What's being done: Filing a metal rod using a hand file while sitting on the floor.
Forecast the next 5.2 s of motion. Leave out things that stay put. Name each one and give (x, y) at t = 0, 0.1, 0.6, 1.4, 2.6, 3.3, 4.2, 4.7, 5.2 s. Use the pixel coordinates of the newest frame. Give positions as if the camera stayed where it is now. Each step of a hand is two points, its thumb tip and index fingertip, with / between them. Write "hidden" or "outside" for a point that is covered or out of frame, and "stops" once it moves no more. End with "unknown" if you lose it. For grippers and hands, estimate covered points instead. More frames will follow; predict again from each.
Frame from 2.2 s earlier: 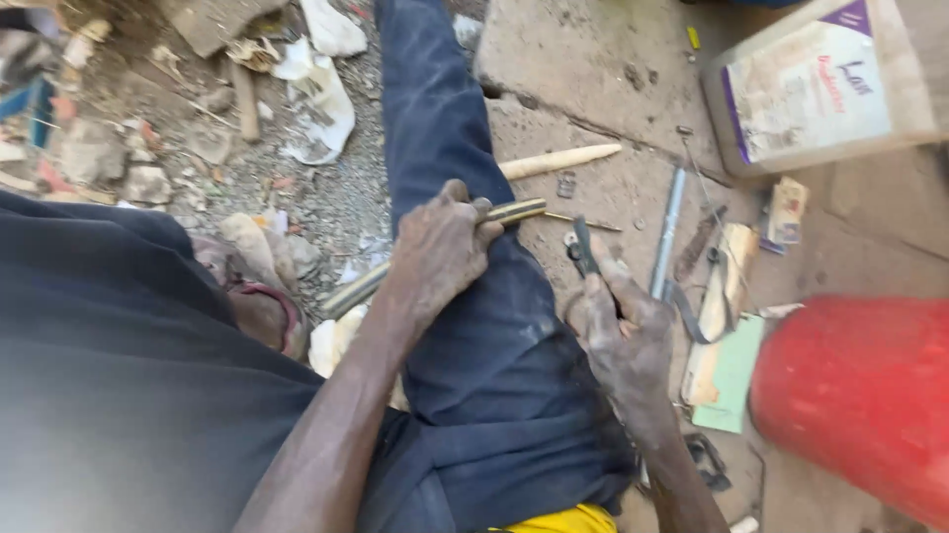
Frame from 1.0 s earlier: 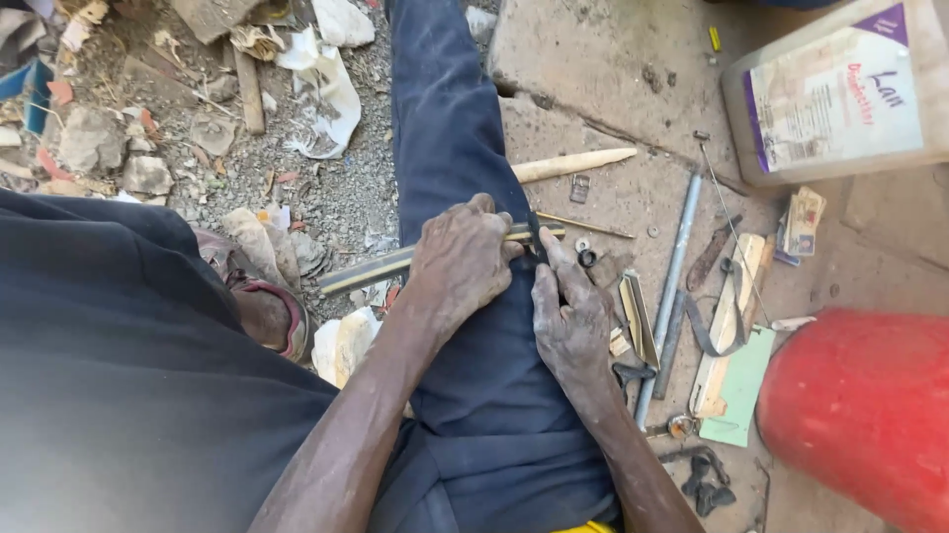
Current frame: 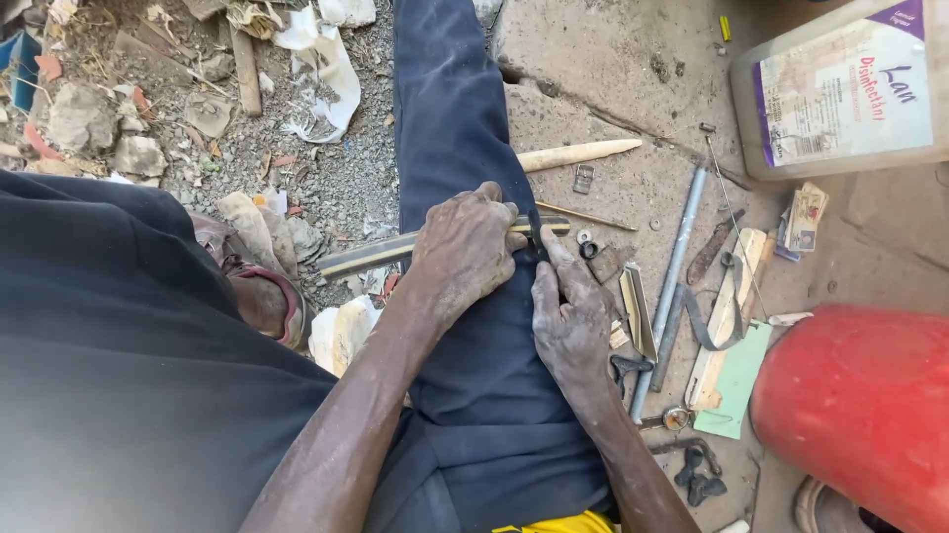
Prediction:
striped brass-and-dark rod: (440, 241) (441, 239) (429, 221) (430, 242) (430, 237) (424, 235) (443, 229) (456, 230) (442, 233)
small dark hand file: (538, 240) (538, 237) (526, 218) (516, 222) (519, 205) (511, 203) (542, 240) (577, 243) (540, 232)
left hand: (518, 232)/(504, 236) (516, 233)/(506, 234) (496, 231)/(500, 235) (496, 232)/(495, 215) (505, 236)/(487, 237) (496, 233)/(490, 229) (519, 231)/(507, 230) (531, 232)/(517, 225) (517, 238)/(511, 232)
right hand: (542, 264)/(540, 227) (542, 264)/(541, 227) (534, 257)/(525, 226) (524, 246)/(524, 212) (517, 230)/(517, 196) (519, 227)/(517, 188) (544, 271)/(540, 237) (571, 267)/(565, 251) (550, 254)/(544, 214)

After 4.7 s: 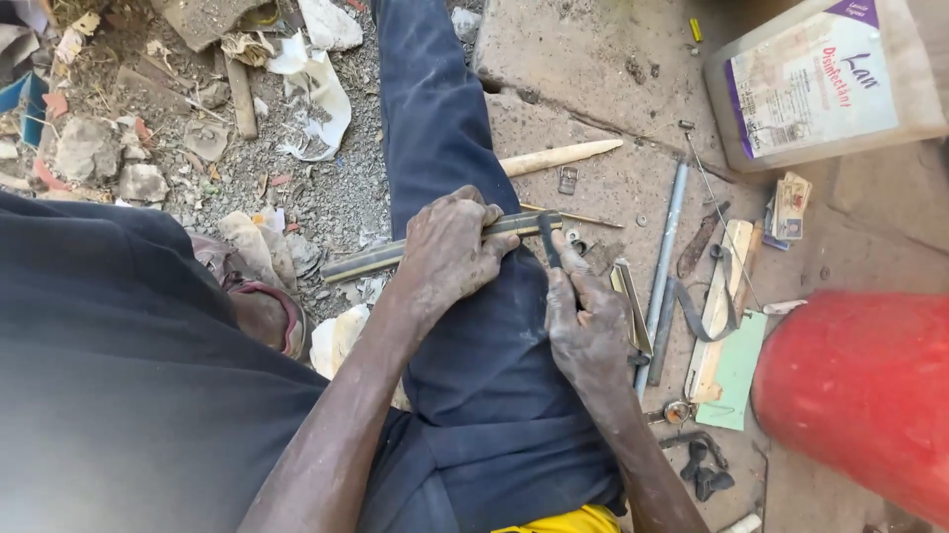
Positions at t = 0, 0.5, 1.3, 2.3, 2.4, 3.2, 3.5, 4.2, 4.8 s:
striped brass-and-dark rod: (439, 241) (426, 245) (425, 236) (422, 233) (419, 239) (424, 246) (423, 239) (423, 242) (426, 234)
small dark hand file: (552, 246) (518, 238) (520, 224) (512, 241) (503, 223) (513, 240) (514, 239) (515, 253) (512, 223)
left hand: (510, 239)/(498, 233) (498, 246)/(493, 240) stops
right hand: (548, 269)/(541, 254) (529, 258)/(519, 220) (523, 256)/(518, 222) (517, 259)/(512, 222) (513, 247)/(508, 210) (524, 250)/(520, 243) (518, 262)/(516, 231) (521, 266)/(518, 226) (513, 243)/(508, 230)

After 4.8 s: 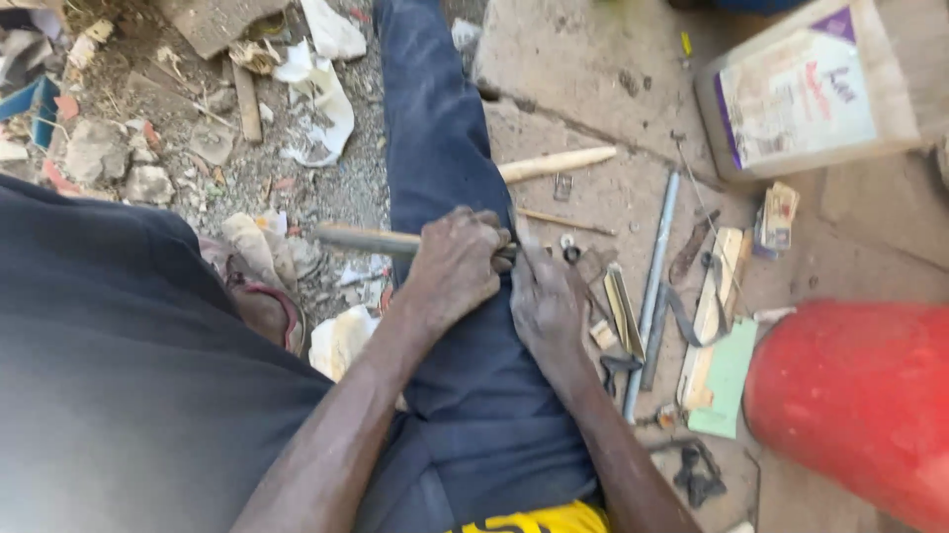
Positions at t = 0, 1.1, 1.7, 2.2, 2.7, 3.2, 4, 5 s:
striped brass-and-dark rod: (434, 247) (436, 260) (444, 257) (440, 256) (437, 254) (445, 260) (443, 265) (451, 261)
small dark hand file: (516, 237) (523, 253) (528, 245) (527, 263) (518, 233) (534, 274) (534, 263) (532, 252)
right hand: (517, 256)/(512, 243) (536, 276)/(527, 245) (534, 265)/(527, 231) (534, 288)/(527, 255) (517, 247)/(517, 225) (535, 297)/(535, 267) (539, 284)/(535, 261) (539, 280)/(539, 248)

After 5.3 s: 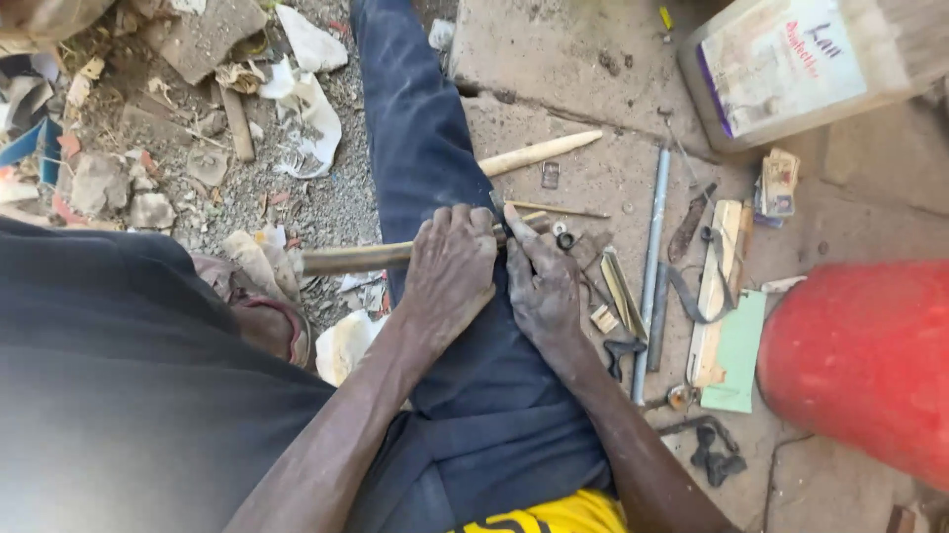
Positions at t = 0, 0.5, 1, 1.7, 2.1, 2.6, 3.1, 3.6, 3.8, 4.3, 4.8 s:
small dark hand file: (501, 216) (511, 228) (505, 242) (500, 241) (508, 247) (497, 236) (496, 246) (505, 244) (501, 226) (534, 247) (503, 216)
left hand: (487, 264)/(482, 230) (496, 252)/(481, 239) (483, 254)/(482, 250) (485, 254)/(483, 256) (484, 254)/(486, 252) (484, 260)/(482, 253) (476, 256)/(480, 259) (485, 260)/(486, 247) (483, 250)/(490, 235) (492, 251)/(485, 236) (488, 251)/(496, 237)
right hand: (516, 243)/(510, 219) (521, 249)/(515, 213) (516, 260)/(507, 224) (509, 261)/(504, 230) (516, 271)/(509, 238) (503, 257)/(495, 224) (507, 275)/(501, 236) (514, 268)/(508, 224) (510, 257)/(504, 215) (544, 292)/(541, 248) (513, 242)/(507, 202)

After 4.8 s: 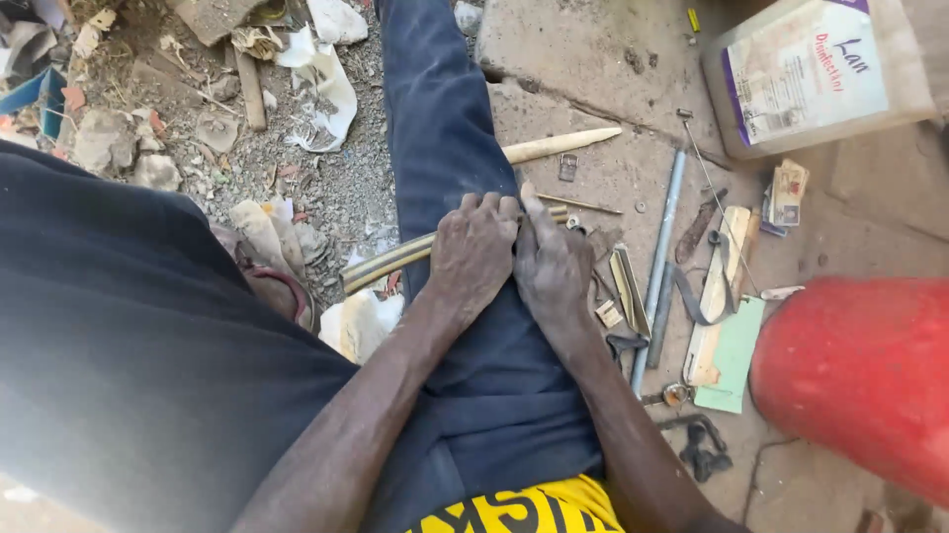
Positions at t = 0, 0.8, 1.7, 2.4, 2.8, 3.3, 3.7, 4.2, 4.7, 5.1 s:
striped brass-and-dark rod: (451, 240) (463, 250) (467, 249) (465, 249) (459, 234) (459, 250) (465, 249) (458, 244) (459, 242) (472, 247)
small dark hand file: (523, 206) (542, 245) (547, 232) (544, 236) (533, 217) (538, 242) (551, 236) (531, 220) (533, 224) (551, 236)
left hand: (504, 241)/(513, 227) (517, 243)/(518, 234) (533, 238)/(518, 221) (514, 241)/(514, 231) (505, 235)/(507, 222) (507, 238)/(508, 227) (534, 240)/(511, 221) (524, 237)/(510, 218) (509, 239)/(514, 228) (521, 233)/(522, 227)
right hand: (532, 232)/(529, 192) (546, 267)/(542, 226) (556, 271)/(551, 249) (545, 258)/(540, 217) (539, 238)/(537, 204) (543, 277)/(542, 241) (553, 266)/(551, 265) (536, 239)/(534, 206) (534, 237)/(534, 215) (554, 262)/(553, 244)

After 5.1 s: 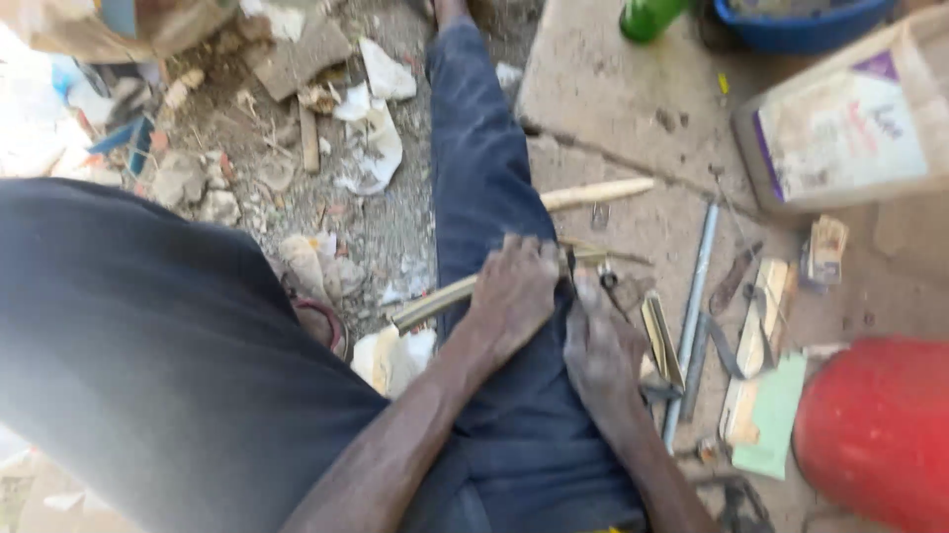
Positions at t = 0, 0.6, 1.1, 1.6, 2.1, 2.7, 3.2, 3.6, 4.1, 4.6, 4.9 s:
striped brass-and-dark rod: (494, 280) (487, 277) (486, 285) (482, 276) (497, 301) (486, 279) (481, 274) (523, 258) (591, 280) (601, 268) (594, 270)
small dark hand file: (572, 272) (571, 275) (594, 273) (554, 245) (581, 305) (572, 272) (575, 249) (803, 291) (890, 292) stops
left hand: (542, 268)/(544, 262) (546, 275)/(539, 261) (559, 275)/(539, 261) (549, 283)/(539, 263) (553, 300)/(548, 279) (531, 288)/(543, 271) (534, 294)/(548, 271) (562, 313)/(591, 283) (634, 342)/(658, 330) (687, 332)/(681, 313) (687, 317)/(685, 302)
right hand: (574, 298)/(574, 280) (567, 299)/(565, 266) (591, 295)/(585, 257) (572, 284)/(560, 253) (574, 326)/(574, 292) (570, 301)/(566, 267) (567, 283)/(565, 242) (715, 314)/(735, 283) (676, 318)/(657, 329) (702, 300)/(698, 299) (707, 290)/(692, 296)

